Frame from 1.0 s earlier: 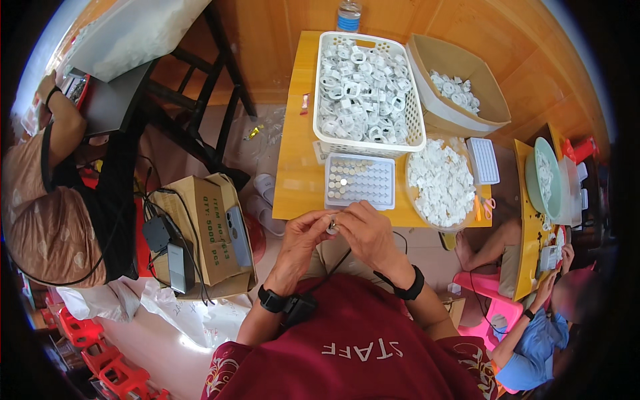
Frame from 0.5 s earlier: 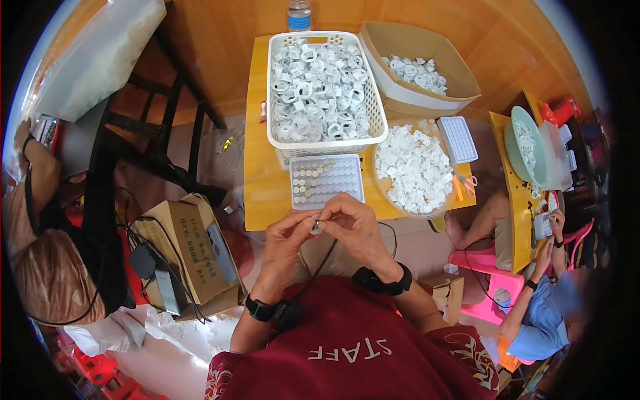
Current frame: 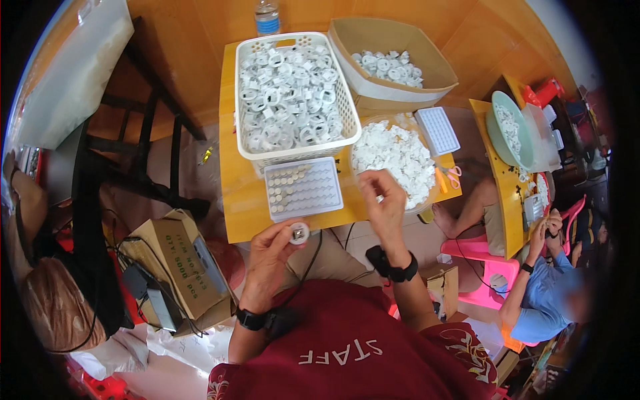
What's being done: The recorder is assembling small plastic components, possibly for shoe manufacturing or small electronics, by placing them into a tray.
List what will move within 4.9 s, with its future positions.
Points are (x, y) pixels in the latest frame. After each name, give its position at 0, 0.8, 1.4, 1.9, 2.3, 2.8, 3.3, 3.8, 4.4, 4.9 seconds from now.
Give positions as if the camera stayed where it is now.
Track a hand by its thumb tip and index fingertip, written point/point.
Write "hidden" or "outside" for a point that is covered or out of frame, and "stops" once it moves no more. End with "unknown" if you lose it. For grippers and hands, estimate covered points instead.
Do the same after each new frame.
small white plastic cover: hidden hidden (381, 170) (381, 170) (299, 235) (296, 243) (296, 231) (297, 229) (299, 231) (304, 233)
right hand: (362, 187)/(361, 183) (374, 181)/(375, 171) (381, 174)/(381, 168) (386, 169)/(383, 162) (312, 236)/(303, 227) (303, 240)/(294, 234) (305, 233)/(302, 222) (305, 233)/(307, 226) (303, 230)/(304, 222) (310, 232)/(306, 225)

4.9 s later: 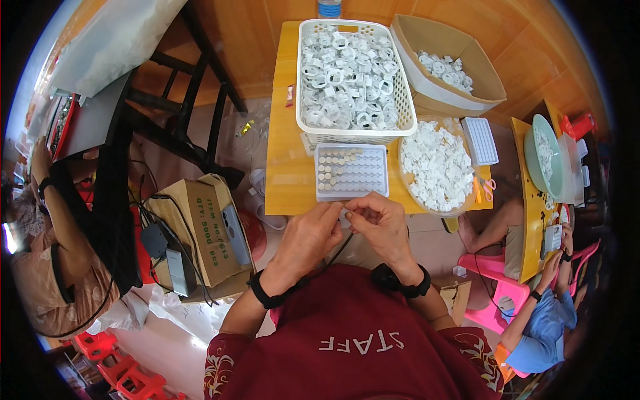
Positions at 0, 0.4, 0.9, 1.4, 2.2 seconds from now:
round white plastic LED housing: (344, 217) (343, 211) (335, 209) (328, 208) (369, 161)
small white plastic cover: (344, 216) (340, 212) (335, 208) (328, 207) (369, 161)
left hand: (332, 227)/(341, 206) (330, 225)/(337, 207) (327, 213)/(332, 199) (322, 212)/(327, 199) (318, 198)/(312, 175)
right hand: (350, 216)/(348, 208) (349, 213)/(346, 205) (343, 211)/(343, 202) (338, 213)/(339, 204) (374, 169)/(376, 164)

